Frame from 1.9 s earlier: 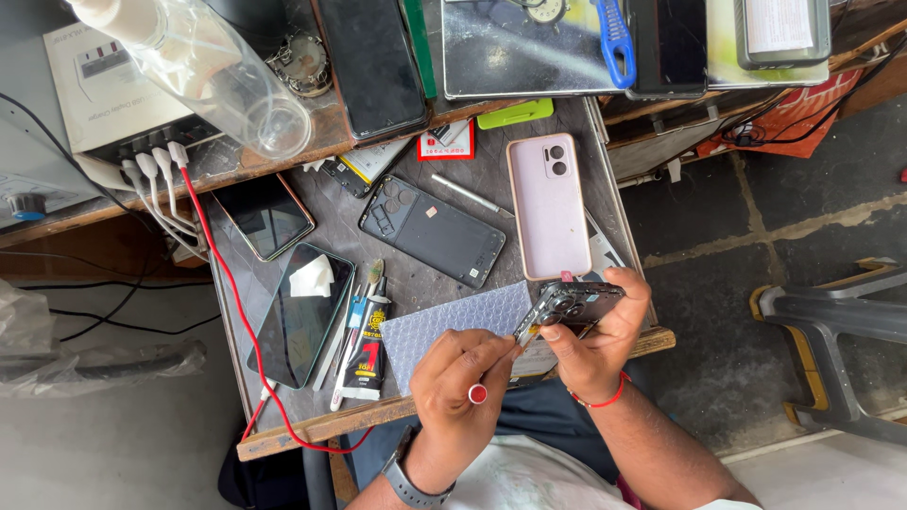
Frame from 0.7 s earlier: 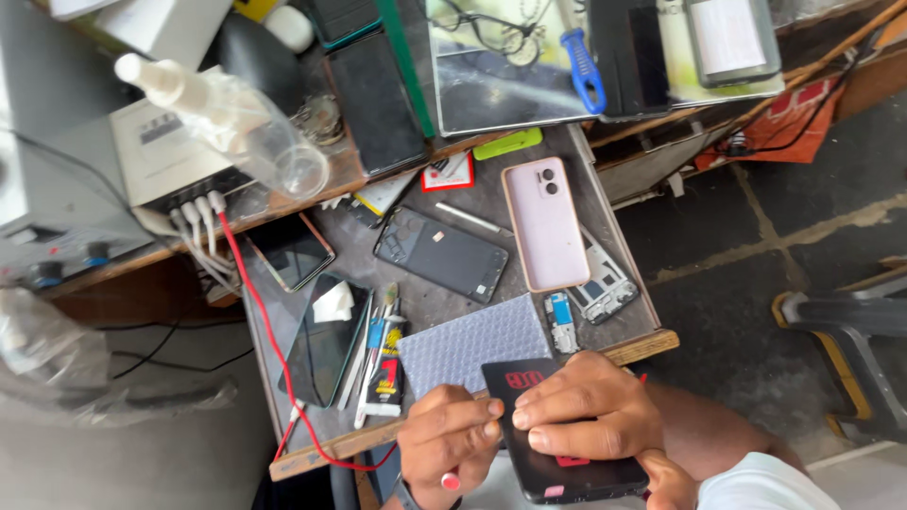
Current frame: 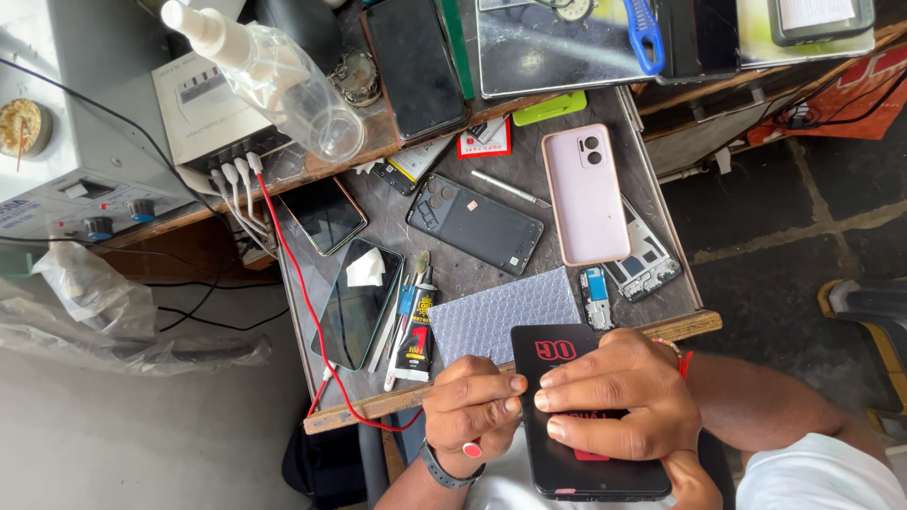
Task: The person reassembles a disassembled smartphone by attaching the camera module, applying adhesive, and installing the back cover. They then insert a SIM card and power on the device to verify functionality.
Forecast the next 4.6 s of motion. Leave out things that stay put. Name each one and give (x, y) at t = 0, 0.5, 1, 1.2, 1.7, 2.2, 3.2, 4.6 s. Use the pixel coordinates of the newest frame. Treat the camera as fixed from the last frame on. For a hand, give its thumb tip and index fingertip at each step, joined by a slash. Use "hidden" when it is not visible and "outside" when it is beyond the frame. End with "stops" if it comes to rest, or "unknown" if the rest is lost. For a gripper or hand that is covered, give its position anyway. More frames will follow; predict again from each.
black smartphone: (587, 412) (590, 412) (587, 412) (586, 412) (585, 408) (588, 413) (586, 298) (593, 296)
red precision screwdriver: (472, 449) (472, 450) (479, 455) (479, 459) (474, 458) (474, 463) (443, 295) (443, 295)
left hand: (525, 397)/(517, 404) (526, 399)/(519, 405) (530, 402)/(523, 407) (531, 405)/(528, 410) (534, 411)/(522, 417) (533, 415)/(523, 421) (413, 224)/(413, 209) (421, 224)/(411, 203)
right hand: (577, 449)/(568, 428) (580, 452)/(570, 439) (610, 447)/(606, 473) (621, 450)/(616, 476) (629, 455)/(628, 480) (636, 464)/(624, 479) (592, 260)/(612, 204) (602, 260)/(633, 207)

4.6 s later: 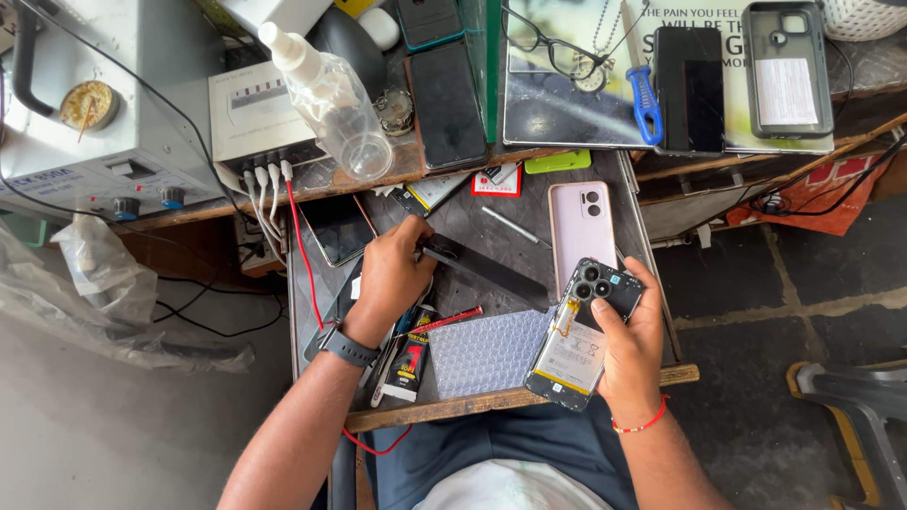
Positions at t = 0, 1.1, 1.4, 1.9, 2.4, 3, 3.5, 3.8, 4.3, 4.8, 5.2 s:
black smartphone: (584, 334) (570, 349) (550, 363) (547, 366) (551, 367) (551, 369) (574, 364) (565, 367) (553, 359) (534, 361) (533, 369)
black phone back cover: (482, 266) (480, 453) (478, 358) (486, 355) (485, 354) (473, 366) (460, 501) (440, 434) (536, 350) (531, 356) (536, 373)
left hand: (432, 253)/(425, 232) (472, 419)/(471, 373) (512, 376)/(495, 355) (508, 369)/(504, 352) (511, 365)/(509, 348) (484, 366)/(492, 346) outside/(489, 469) (434, 489)/(448, 405) (552, 400)/(485, 314) (539, 411)/(487, 325) (487, 396)/(487, 372)
right hand: (595, 302)/(625, 258) (573, 325)/(592, 290) (538, 361)/(561, 320) (538, 367)/(566, 329) (544, 364)/(568, 334) (552, 365)/(579, 331) (592, 343)/(606, 281) (586, 340)/(592, 291) (595, 355)/(576, 308) (573, 351)/(560, 312) (591, 353)/(570, 317)

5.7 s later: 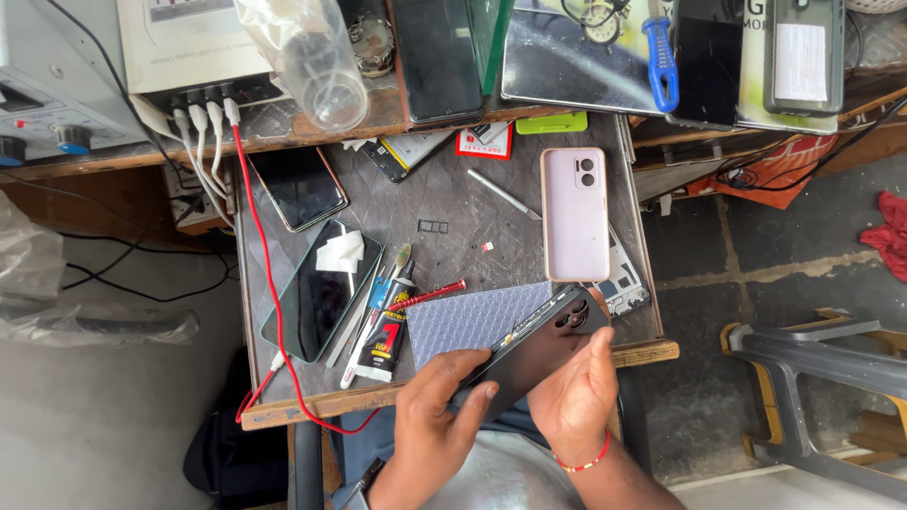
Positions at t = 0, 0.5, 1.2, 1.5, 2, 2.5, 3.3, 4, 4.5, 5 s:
black smartphone: (527, 348) (520, 349) (525, 341) (521, 347) (524, 343) (536, 356) (537, 363) (533, 360) (528, 351) (522, 370)
black phone back cover: (534, 356) (528, 359) (532, 354) (530, 357) (524, 340) (528, 346) (508, 340) (533, 360) (530, 362) (523, 380)
left hand: (492, 386)/(482, 353) (497, 370)/(497, 335) (501, 375)/(483, 353) (491, 370)/(481, 359) (500, 416)/(490, 341) (505, 421)/(492, 346) (481, 404)/(480, 335) (493, 402)/(473, 336) (459, 375)/(481, 347) (472, 390)/(462, 372)
right hand: (610, 329)/(585, 289) (602, 331)/(560, 295) (610, 330)/(557, 291) (618, 332)/(563, 295) (610, 322)/(554, 289) (605, 319)/(559, 288) (573, 339)/(553, 297) (569, 342)/(562, 304) (585, 369)/(571, 326) (614, 381)/(595, 347)

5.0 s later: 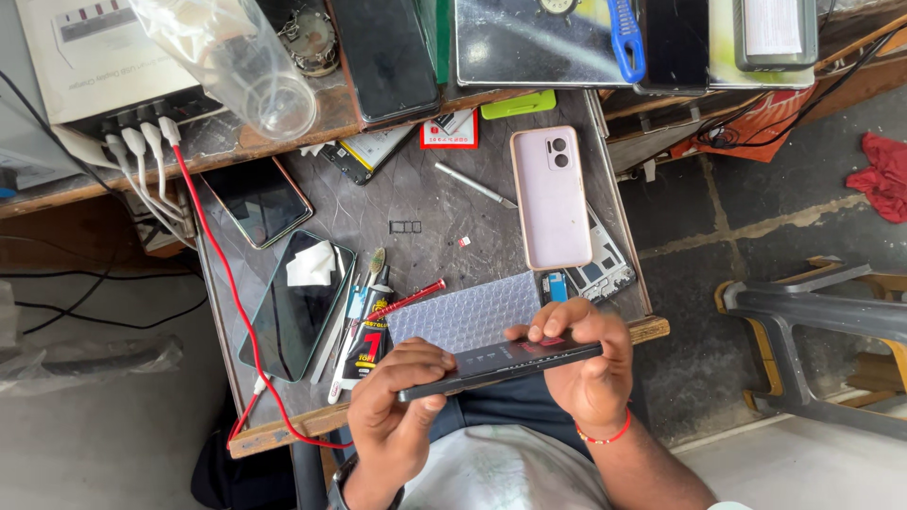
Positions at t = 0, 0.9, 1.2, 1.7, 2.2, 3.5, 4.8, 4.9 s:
black smartphone: (499, 367) (504, 369) (502, 345) (482, 356) (489, 353) (503, 348) (549, 305) (545, 309)
black phone back cover: (500, 377) (505, 381) (502, 348) (482, 356) (489, 356) hidden hidden hidden
left hand: (447, 394)/(437, 375) (457, 399)/(434, 372) (422, 375)/(409, 361) (448, 397)/(424, 359) (414, 359)/(415, 346) (495, 352)/(495, 341) (459, 249)/(449, 244) (462, 247)/(451, 241)
right hand: (594, 368)/(573, 335) (547, 377)/(575, 325) (546, 335)/(566, 277) (566, 312)/(500, 283) (534, 358)/(530, 338) (513, 354)/(513, 337) (558, 294)/(551, 261) (553, 296)/(549, 261)

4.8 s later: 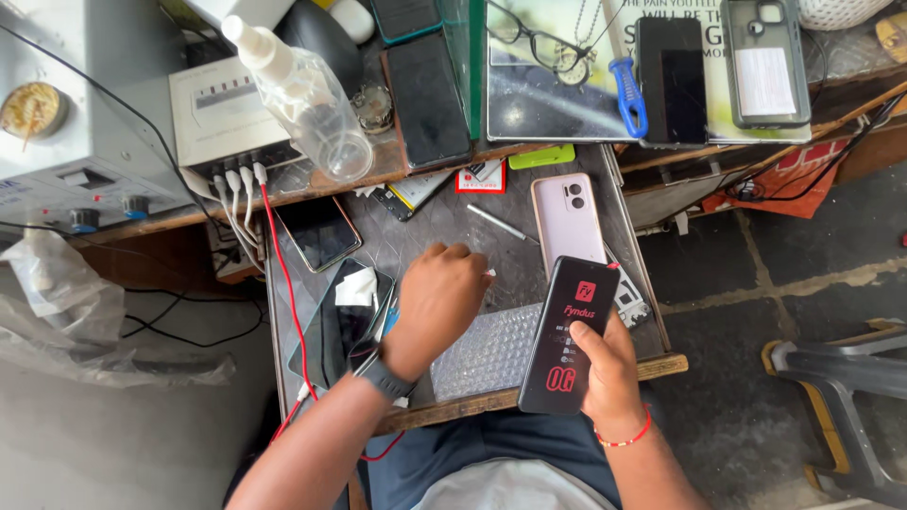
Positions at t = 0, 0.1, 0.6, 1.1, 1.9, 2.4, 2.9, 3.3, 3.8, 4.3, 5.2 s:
black smartphone: (570, 336) (566, 340) (570, 341) (557, 340) (555, 342) (553, 343) (540, 345) (535, 348) (530, 349) stops
black SIM tray: (441, 256) (441, 256) (441, 256) (450, 259) hidden hidden (534, 329) (527, 335) (520, 338) (519, 347) (526, 341)
small red and white SIM card: (490, 273) hidden hidden hidden hidden hidden hidden hidden hidden hidden (522, 341)
left hand: (488, 281)/(478, 277) (491, 280)/(481, 275) (432, 246)/(439, 239) (436, 258)/(442, 253) (438, 268)/(435, 264) (435, 255)/(433, 246) (524, 331)/(522, 326) (512, 340)/(520, 330) (502, 330)/(512, 322) (509, 347)/(518, 332) (522, 346)/(519, 337)
right hand: (578, 325)/(572, 295) (573, 327)/(570, 295) (574, 326)/(570, 291) (558, 333)/(604, 260) (595, 321)/(554, 306) (580, 323)/(548, 313) (529, 341)/(529, 340) (531, 344)/(528, 345) (524, 345)/(528, 350) (521, 352)/(517, 347) (517, 355)/(517, 346)

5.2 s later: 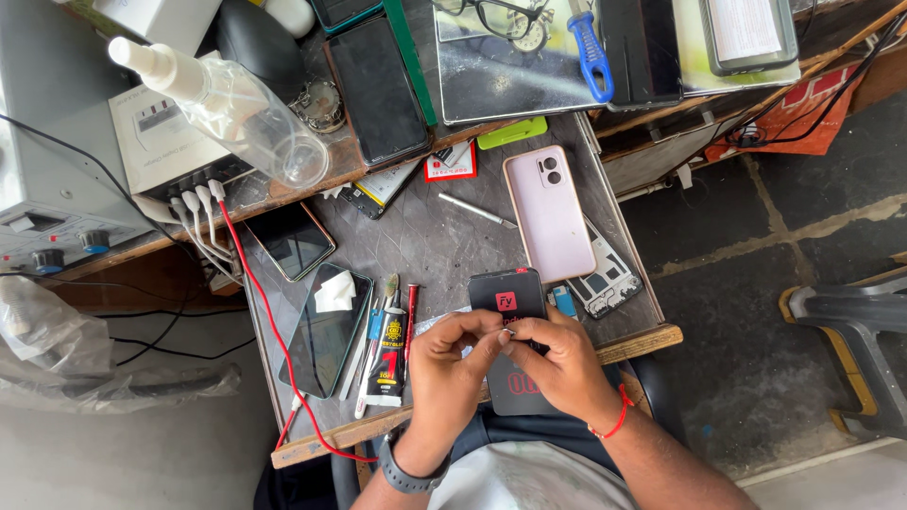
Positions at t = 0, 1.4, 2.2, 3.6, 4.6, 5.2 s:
black smartphone: (516, 343) (533, 310) (536, 305) (553, 320) (507, 357) (514, 357)
black SIM tray: (507, 331) (486, 382) (484, 380) hidden (482, 371) (495, 377)
left hand: (505, 336)/(502, 326) (503, 382)/(498, 391) (503, 379)/(491, 394) (490, 380)/(496, 384) (477, 377)/(470, 367) (495, 398)/(477, 378)
right hand: (503, 345)/(502, 335) (529, 317)/(549, 248) (532, 311)/(557, 242) (546, 331)/(583, 260) (491, 383)/(492, 362) (507, 377)/(507, 373)

